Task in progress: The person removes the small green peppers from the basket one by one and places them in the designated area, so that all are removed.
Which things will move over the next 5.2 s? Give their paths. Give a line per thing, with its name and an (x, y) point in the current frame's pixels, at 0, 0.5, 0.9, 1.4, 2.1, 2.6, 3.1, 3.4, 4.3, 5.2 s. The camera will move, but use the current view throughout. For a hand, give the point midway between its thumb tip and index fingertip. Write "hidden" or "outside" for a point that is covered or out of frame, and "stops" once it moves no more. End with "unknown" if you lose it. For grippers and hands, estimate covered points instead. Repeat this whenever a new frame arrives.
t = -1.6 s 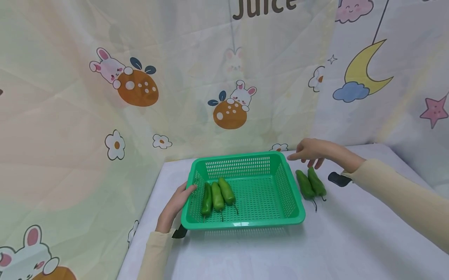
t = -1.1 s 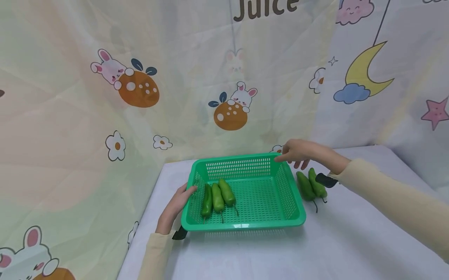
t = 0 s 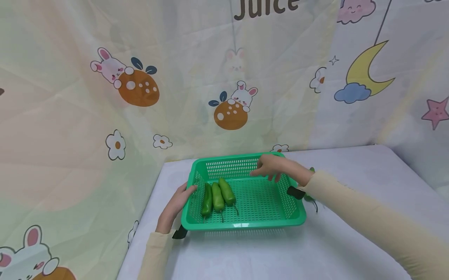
right hand: (256, 176) (251, 183) (247, 186) (240, 188) (232, 189) (227, 190) (225, 191) (225, 191) (228, 190) (231, 185)

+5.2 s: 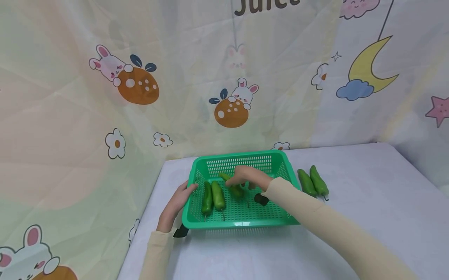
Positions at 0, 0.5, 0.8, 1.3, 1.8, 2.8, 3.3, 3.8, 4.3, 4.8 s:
small green pepper: (232, 186) (234, 186) (236, 184) (242, 181) (248, 178) (266, 173) (274, 171) (284, 169) (299, 169) (315, 168)
right hand: (232, 183) (235, 185) (238, 183) (244, 182) (251, 179) (268, 173) (277, 170) (289, 169) (304, 170) (319, 168)

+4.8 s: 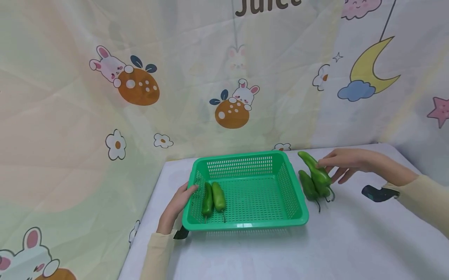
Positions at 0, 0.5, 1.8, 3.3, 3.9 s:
small green pepper: (316, 169) (332, 171) (333, 180) (332, 183) (332, 185)
right hand: (321, 169) (337, 172) (340, 179) (339, 180) (338, 176)

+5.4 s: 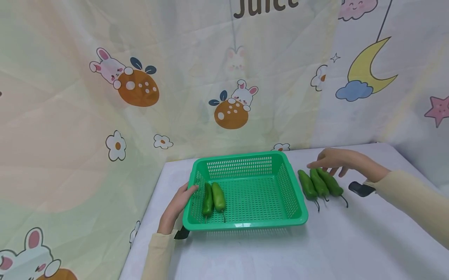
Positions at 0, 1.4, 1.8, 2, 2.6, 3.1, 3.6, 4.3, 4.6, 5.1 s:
right hand: (316, 168) (278, 163) (267, 166) (260, 169) (246, 181) (238, 186) (232, 190) (221, 195) (219, 196) (215, 198)

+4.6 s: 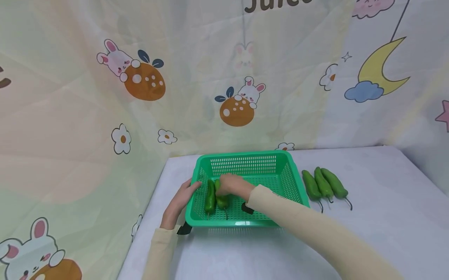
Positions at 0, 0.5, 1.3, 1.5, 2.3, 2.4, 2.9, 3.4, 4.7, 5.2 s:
small green pepper: (222, 194) (221, 194) (224, 193) (225, 193) (231, 189) (232, 188) (231, 188) (232, 180) (272, 161) (298, 157)
right hand: (223, 194) (219, 196) (222, 195) (222, 194) (228, 187) (229, 186) (231, 188) (232, 181) (274, 161) (299, 154)

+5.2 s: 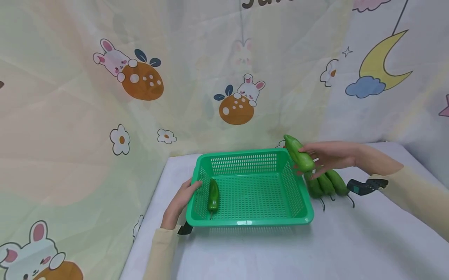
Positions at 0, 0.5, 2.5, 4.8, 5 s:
small green pepper: (299, 155) (325, 155) hidden (349, 180) (349, 180)
right hand: (300, 152) (328, 154) unknown

